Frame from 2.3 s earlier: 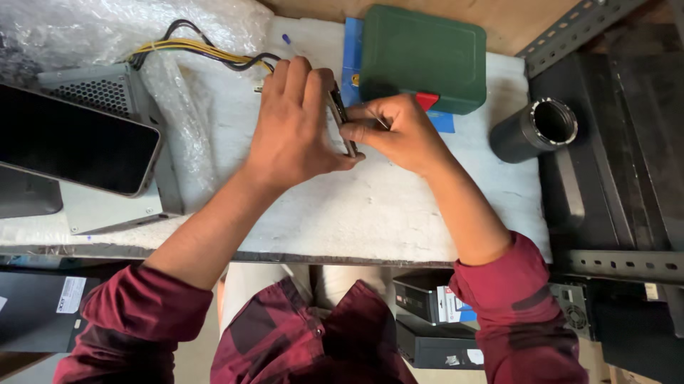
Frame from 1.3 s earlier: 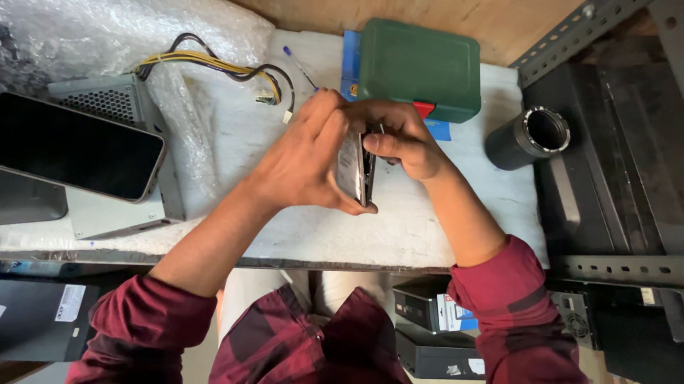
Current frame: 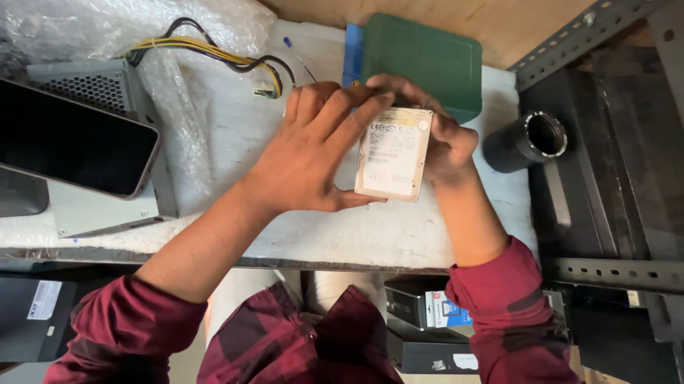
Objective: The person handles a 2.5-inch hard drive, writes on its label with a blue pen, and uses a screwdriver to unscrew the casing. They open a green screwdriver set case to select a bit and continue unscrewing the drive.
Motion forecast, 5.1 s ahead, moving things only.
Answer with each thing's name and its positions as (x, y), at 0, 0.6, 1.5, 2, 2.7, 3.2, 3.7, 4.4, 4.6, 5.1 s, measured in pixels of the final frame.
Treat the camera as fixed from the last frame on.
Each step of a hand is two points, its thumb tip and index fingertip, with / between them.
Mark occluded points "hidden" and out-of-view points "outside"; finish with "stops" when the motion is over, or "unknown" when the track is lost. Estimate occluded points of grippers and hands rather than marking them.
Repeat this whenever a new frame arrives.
2.5-inch hard drive: (393, 154) (387, 156) (348, 168) stops
blue ballpoint pen: (300, 60) (300, 60) (300, 60) (300, 60) (300, 60) (314, 94) (335, 93) (374, 120) (376, 126) (376, 129)
green and black precision screwdriver: hidden (429, 110) (414, 117) (358, 169) (413, 164) hidden hidden hidden hidden hidden
left hand: (381, 196)/(383, 95) (378, 208)/(378, 100) (337, 207)/(352, 119) (331, 207)/(341, 131) (330, 217)/(329, 141) (330, 220)/(327, 138) (324, 219)/(329, 139) (332, 218)/(336, 148) (336, 215)/(337, 141) (337, 214)/(337, 140)
right hand: (442, 128)/(375, 82) (433, 120)/(393, 97) (390, 118)/(393, 115) (358, 180)/(362, 172) (380, 131)/(385, 124) (340, 116)/(340, 109) (345, 121)/(343, 112) (369, 187)/(362, 176) stops

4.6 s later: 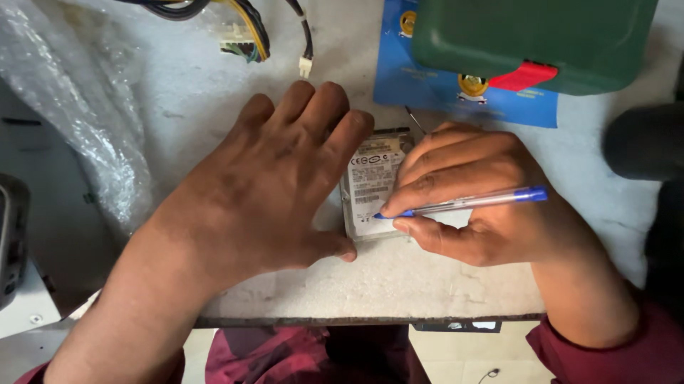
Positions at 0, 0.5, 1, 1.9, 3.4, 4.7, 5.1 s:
blue ballpoint pen: (463, 204) (461, 201) (460, 198) (458, 195) (457, 189) (469, 173) (452, 64)
right hand: (406, 229)/(393, 215) (404, 227)/(396, 215) (401, 227)/(394, 215) (401, 225)/(392, 213) (396, 216)/(391, 206) (395, 209)/(391, 195) (429, 140)/(477, 142)

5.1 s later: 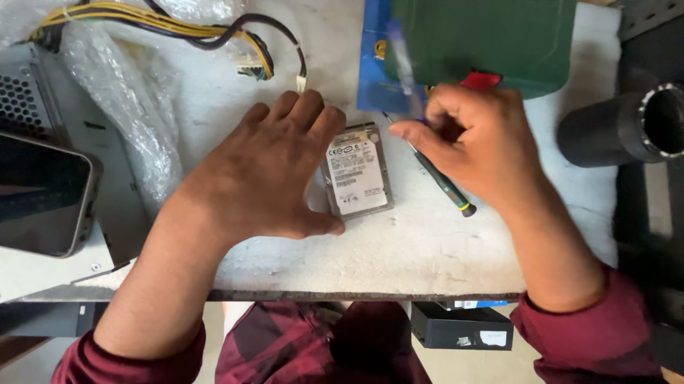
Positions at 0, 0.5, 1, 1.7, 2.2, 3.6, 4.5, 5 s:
2.5-inch hard drive: (356, 171) (359, 178) (362, 182) (360, 184) (365, 183) (369, 187) (351, 181) (349, 176)
blue ballpoint pen: (405, 69) (336, 102) stops
green screwdriver case with red latch: (481, 37) (473, 25) (478, 14) (479, 19) (485, 23) (482, 21) (478, 22) (455, 63)
left hand: (332, 228)/(335, 120) (327, 225)/(341, 113) (331, 224)/(345, 112) (331, 224)/(340, 113) (331, 224)/(343, 106) (331, 227)/(348, 102) (326, 224)/(340, 115) (332, 226)/(345, 107)
right hand: (398, 130)/(436, 129) (466, 113)/(503, 37) (486, 81)/(479, 48) (517, 49)/(524, 32) (573, 32)/(601, 29) (440, 59)/(443, 11) (416, 31)/outside (439, 171)/(449, 116)

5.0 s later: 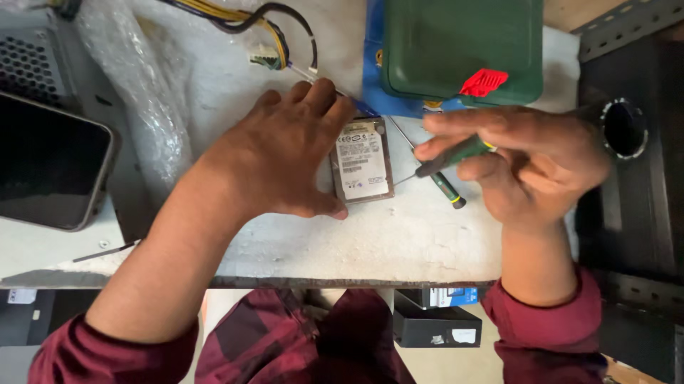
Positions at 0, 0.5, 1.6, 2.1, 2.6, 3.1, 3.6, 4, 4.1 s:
green screwdriver case with red latch: (463, 45) (463, 45) (463, 45) (463, 45) (463, 45) (463, 45) (469, 27) (491, 14) (498, 13)
green and black precision screwdriver: (444, 160) (419, 159) (410, 151) (398, 136) (392, 98) (544, 47) (567, 35) (445, 128) (449, 113)
left hand: (334, 216)/(351, 102) (336, 215)/(354, 103) (335, 212)/(351, 103) (336, 211)/(349, 96) (334, 213)/(350, 104) (349, 163)/(352, 94) (365, 99)/(366, 19) (396, 53)/outside (403, 48)/outside
right hand: (451, 154)/(465, 100) (441, 160)/(473, 121) (392, 155)/(431, 106) (374, 152)/(417, 69) (378, 116)/(429, 24) (515, 40)/(538, 21) (546, 57)/(547, 30) (446, 133)/(443, 132) (448, 124)/(445, 112)

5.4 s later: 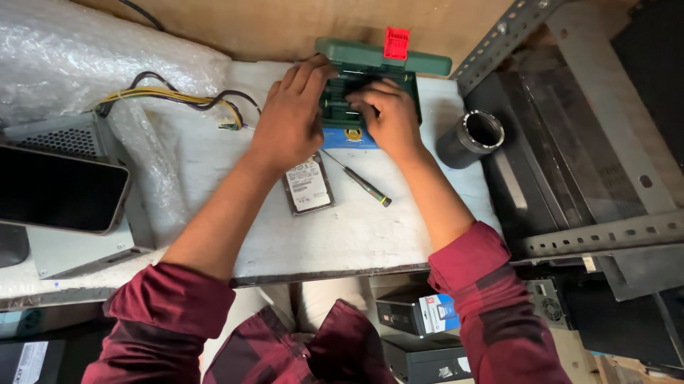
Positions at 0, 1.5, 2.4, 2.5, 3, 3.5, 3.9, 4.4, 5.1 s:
green screwdriver case with red latch: (372, 87) (377, 91) (372, 89) (371, 92) (371, 109) (354, 108) (360, 104) (361, 110) (364, 113)
green and black precision screwdriver: hidden (383, 74) (383, 74) (382, 74) (391, 81) (380, 124) (336, 158) (334, 167) (331, 168)
left hand: (310, 116)/(333, 70) (310, 118)/(331, 56) (320, 122)/(328, 54) (319, 122)/(325, 54) (304, 116)/(326, 58) (292, 118)/(299, 109) (292, 118)/(297, 117) (297, 119)/(301, 114) (302, 120)/(306, 114)
right hand: (358, 102)/(351, 97) (430, 93)/(423, 74) (407, 84)/(401, 62) (407, 73)/(403, 63) (408, 61)/(407, 64) (431, 78)/(402, 94) (349, 141)/(348, 138) (340, 155)/(345, 150) (316, 180)/(331, 161)

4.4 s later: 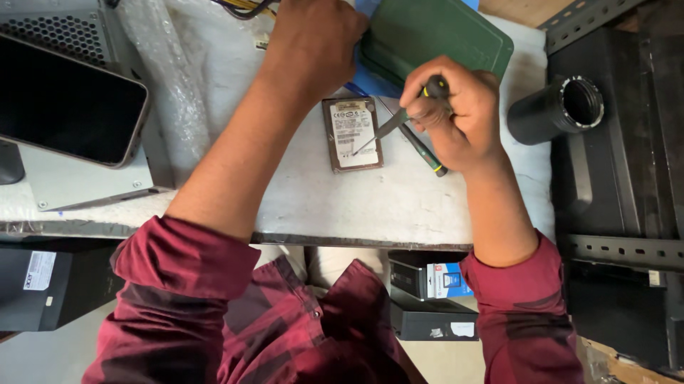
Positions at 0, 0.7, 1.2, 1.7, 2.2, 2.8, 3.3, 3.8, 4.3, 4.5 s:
green screwdriver case with red latch: (435, 45) (435, 50) (434, 52) (436, 51) (453, 38) (448, 47) stops
green and black precision screwdriver: (398, 119) (395, 120) (384, 129) (395, 103) (442, 75) (480, 15) (479, 24) (478, 29) stops
left hand: (345, 42)/(352, 36) (350, 44)/(357, 37) (346, 42)/(354, 34) (363, 61)/(357, 34) (378, 23)/outside (376, 52)/(391, 23) (374, 71)/(385, 32) stops
right hand: (409, 104)/(410, 97) (369, 131)/(392, 109) (368, 146)/(393, 91) (402, 100)/(426, 56) (418, 98)/(441, 89) (480, 21)/(486, 5) (482, 33)/(485, 17) (492, 36)/(491, 24) (485, 42)/(487, 23) (486, 43)/(487, 25)

